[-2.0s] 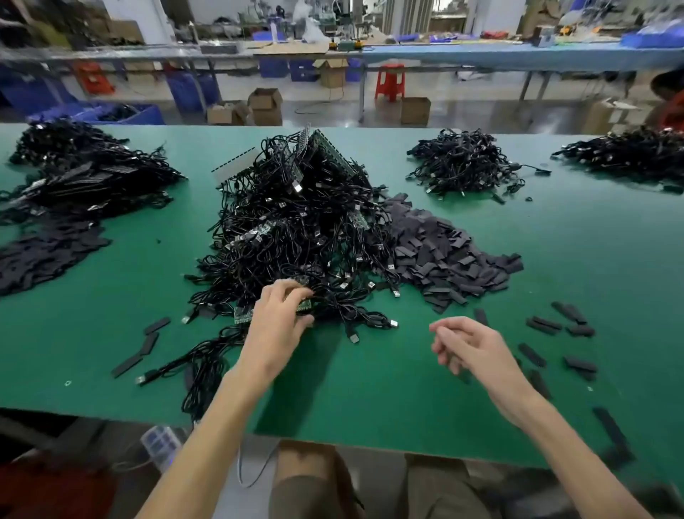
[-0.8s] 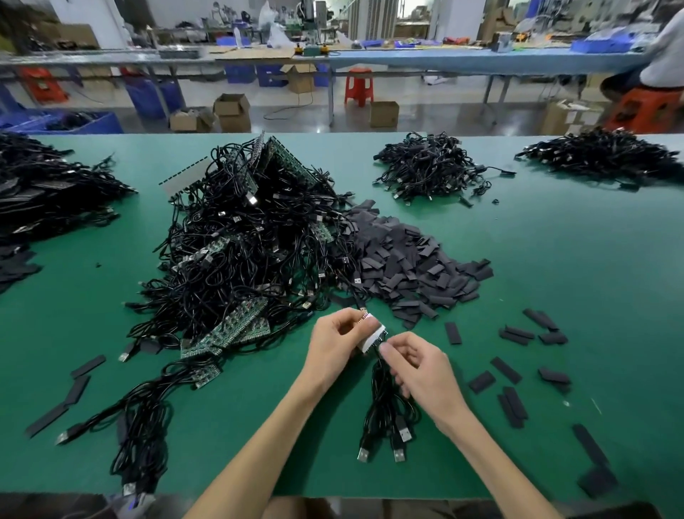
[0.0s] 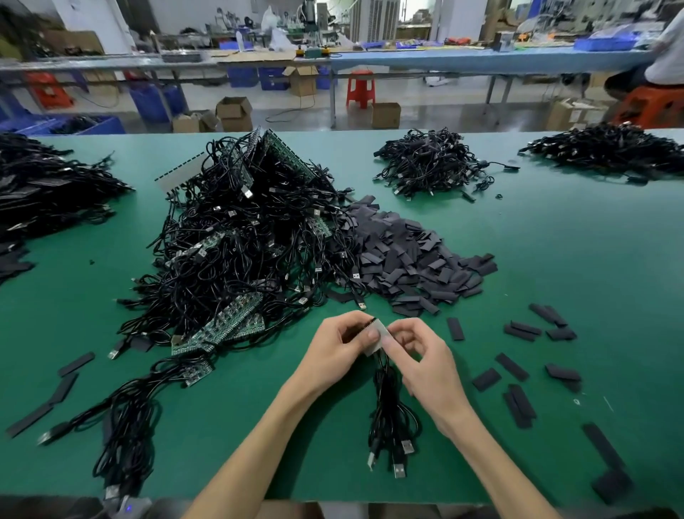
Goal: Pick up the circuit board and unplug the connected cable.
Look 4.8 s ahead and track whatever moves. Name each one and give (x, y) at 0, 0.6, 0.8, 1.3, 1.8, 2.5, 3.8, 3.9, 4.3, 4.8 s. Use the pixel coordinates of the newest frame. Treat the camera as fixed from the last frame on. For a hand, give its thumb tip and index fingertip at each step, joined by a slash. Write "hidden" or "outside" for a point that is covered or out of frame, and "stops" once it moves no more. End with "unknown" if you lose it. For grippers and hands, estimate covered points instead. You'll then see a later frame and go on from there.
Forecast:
circuit board panel with attached black cables: (377, 335) (380, 338) (380, 338) (377, 340) (374, 334) (375, 335) (378, 324) (381, 325) (381, 322) (391, 333)
left hand: (376, 329)/(379, 334) (380, 334)/(371, 339) (382, 333)/(374, 339) (380, 334)/(374, 337) (379, 334)/(374, 334) (378, 331)/(376, 330) (380, 335)/(370, 323) (380, 336)/(371, 327) (375, 326)/(368, 314) (381, 334)/(382, 325)
right hand: (383, 334)/(387, 334) (388, 335)/(391, 344) (387, 336)/(392, 348) (384, 337)/(390, 348) (388, 341)/(394, 345) (387, 337)/(394, 344) (380, 334)/(391, 324) stops

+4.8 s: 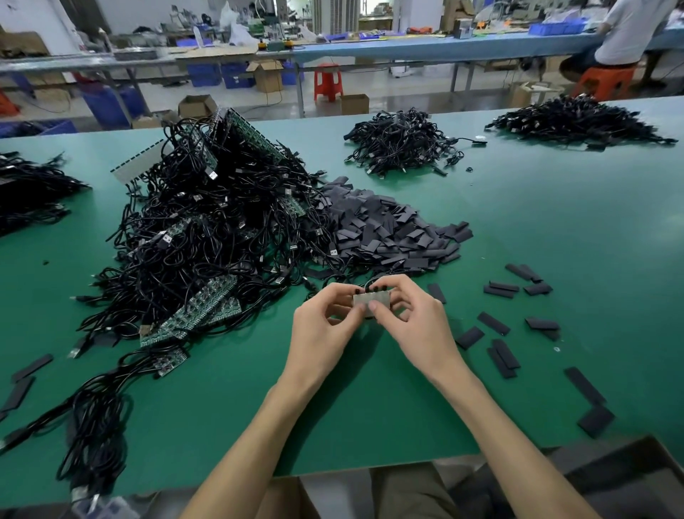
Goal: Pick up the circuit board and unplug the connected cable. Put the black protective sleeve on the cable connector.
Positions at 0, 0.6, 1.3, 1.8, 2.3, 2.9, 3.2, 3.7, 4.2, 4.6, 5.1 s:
circuit board panel with attached black cables: (372, 302) (372, 309) (372, 311) (372, 309) (356, 350) (360, 348) (347, 341) (318, 315) (234, 380) stops
black USB cable with small board: hidden hidden hidden (346, 297) (335, 272) (407, 302) (409, 316) (409, 322) (407, 347) (394, 348) (364, 355)
left hand: (362, 304)/(362, 294) (357, 313)/(360, 303) (358, 314)/(355, 309) (347, 296)/(348, 291) (312, 203)/(325, 191) (379, 285)/(372, 272) (361, 334)/(364, 313) (292, 327)/(317, 315) (364, 278)/(365, 267) (375, 263)/(382, 264) (340, 292)/(350, 290)
right hand: (369, 304)/(374, 290) (366, 309)/(374, 298) (367, 312)/(378, 305) (365, 310)/(373, 301) (365, 295)/(361, 314) (408, 268)/(394, 295) (421, 264)/(397, 283) (409, 271)/(393, 290) (375, 291)/(372, 313) (369, 295)/(364, 311) (420, 286)/(427, 269)

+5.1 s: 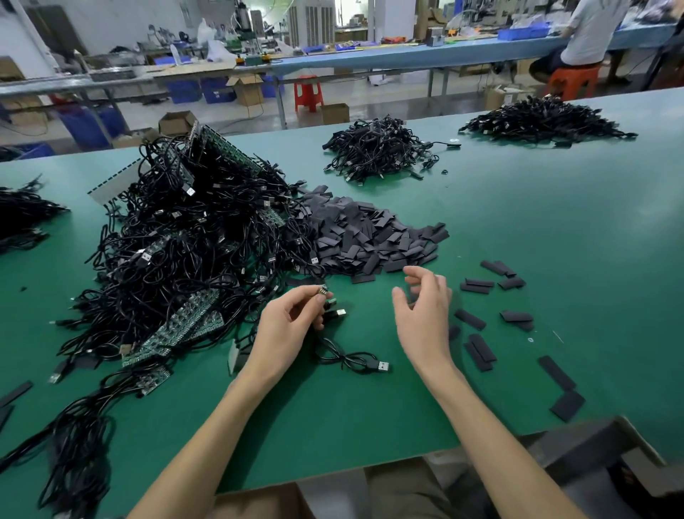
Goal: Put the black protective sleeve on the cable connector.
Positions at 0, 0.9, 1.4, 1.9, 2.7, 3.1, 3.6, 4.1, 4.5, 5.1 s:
black USB cable with small board: (346, 358) (338, 379) (338, 379) (333, 373) (323, 371) stops
left hand: (320, 299)/(329, 296) (336, 307)/(346, 295) (337, 310)/(341, 300) (333, 306)/(340, 295) (319, 309)/(337, 296) (329, 310)/(338, 293) (328, 295)/(341, 313) (334, 300)/(338, 325) (335, 301)/(343, 320) (333, 302)/(338, 325)
right hand: (397, 288)/(404, 271) (365, 292)/(368, 289) (361, 288)/(356, 295) (356, 300)/(352, 293) (350, 310)/(344, 299) (347, 309)/(342, 297) (352, 298)/(355, 282) (351, 296)/(348, 287) (346, 300)/(346, 292) (337, 311)/(345, 297)

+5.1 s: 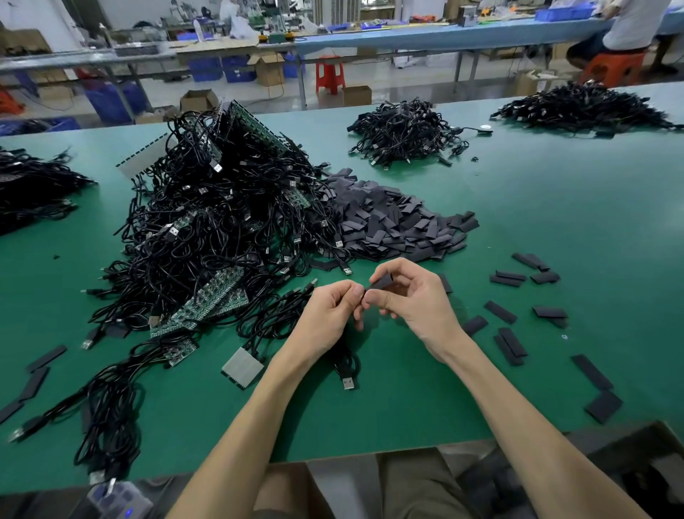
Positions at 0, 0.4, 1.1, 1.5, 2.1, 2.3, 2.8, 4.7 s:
black USB cable with small board: (343, 357) (342, 358) (340, 358) (336, 358) (349, 355) (348, 355) (348, 355) (512, 281)
black protective sleeve: (382, 281) (381, 280) (379, 284) (377, 286) (383, 283) (385, 282) (385, 278) (465, 253)
left hand: (359, 285)/(364, 309) (361, 286)/(364, 308) (356, 286)/(359, 310) (354, 286)/(356, 311) (361, 283)/(361, 311) (362, 282)/(361, 309) (362, 282)/(360, 308) (440, 261)/(448, 235)
right hand: (365, 294)/(373, 280) (363, 290)/(373, 284) (360, 297)/(372, 289) (360, 300)/(372, 292) (365, 294)/(375, 287) (366, 294)/(376, 286) (368, 285)/(371, 284) (387, 296)/(381, 281)

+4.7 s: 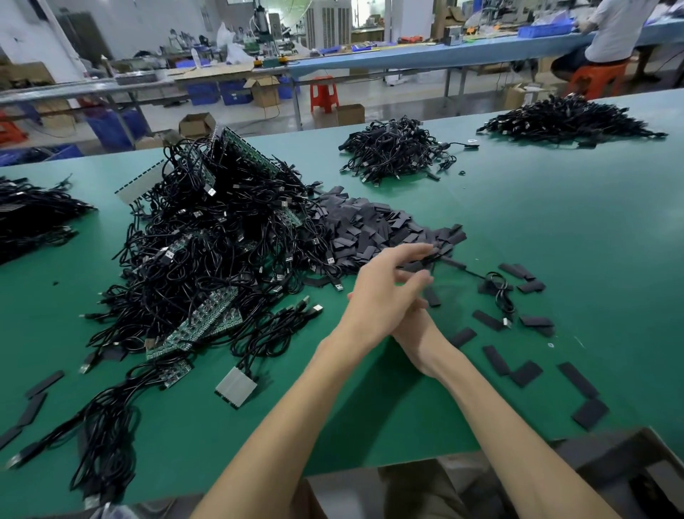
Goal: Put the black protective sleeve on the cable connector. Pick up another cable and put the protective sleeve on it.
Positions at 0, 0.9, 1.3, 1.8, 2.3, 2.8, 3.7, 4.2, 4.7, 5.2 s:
circuit board panel with attached black cables: (236, 386) (334, 347) (336, 332) (342, 319) (340, 323) (339, 323) (291, 317) (252, 297) (221, 346) (221, 346)
black USB cable with small board: hidden hidden hidden hidden hidden hidden (349, 299) (366, 306) (373, 339) (366, 373)
left hand: (424, 275)/(431, 249) (336, 334)/(319, 305) (337, 311)/(323, 302) (346, 323)/(343, 306) (349, 324)/(335, 317) (348, 322)/(331, 323) (298, 311)/(297, 299) (272, 331)/(254, 278) (318, 318)/(305, 308) (344, 318)/(351, 293)
right hand: (377, 310)/(372, 295) (354, 312)/(349, 301) (339, 328)/(344, 317) (350, 320)/(347, 308) (349, 324)/(349, 313) (349, 323)/(352, 315) (381, 283)/(383, 275) (403, 272)/(407, 256) (386, 273)/(376, 271) (355, 302)/(345, 306)

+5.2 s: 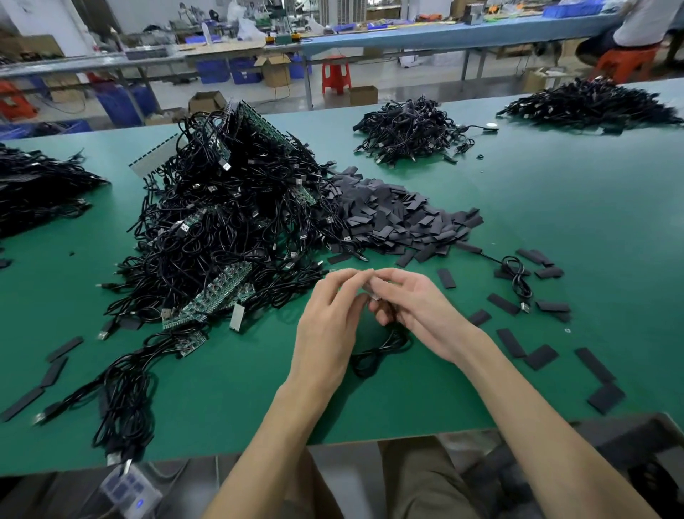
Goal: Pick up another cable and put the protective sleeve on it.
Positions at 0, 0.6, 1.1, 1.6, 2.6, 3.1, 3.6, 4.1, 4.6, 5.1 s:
black USB cable with small board: (379, 350) (368, 366) (355, 370) (353, 370) (352, 373) (351, 374) (349, 379) (346, 381) (343, 383) (341, 384)
black protective sleeve: hidden hidden hidden (394, 273) (382, 276) (386, 278) (393, 271) (392, 273) (387, 277) (382, 279)
left hand: (359, 295)/(367, 271) (344, 287)/(349, 285) (342, 285)/(351, 280) (361, 285)/(370, 288) (360, 289)/(368, 294) (363, 288)/(373, 292) (364, 291)/(377, 291) (357, 290)/(380, 296) (354, 294)/(370, 309) (351, 295)/(361, 313)
right hand: (371, 280)/(359, 284) (356, 303)/(364, 303) (367, 283)/(365, 283) (384, 282)/(395, 264) (389, 273)/(377, 268) (388, 269)/(385, 286) (384, 274)/(378, 271) (383, 277)/(380, 273) (382, 280)/(378, 277) (374, 289)/(373, 281)

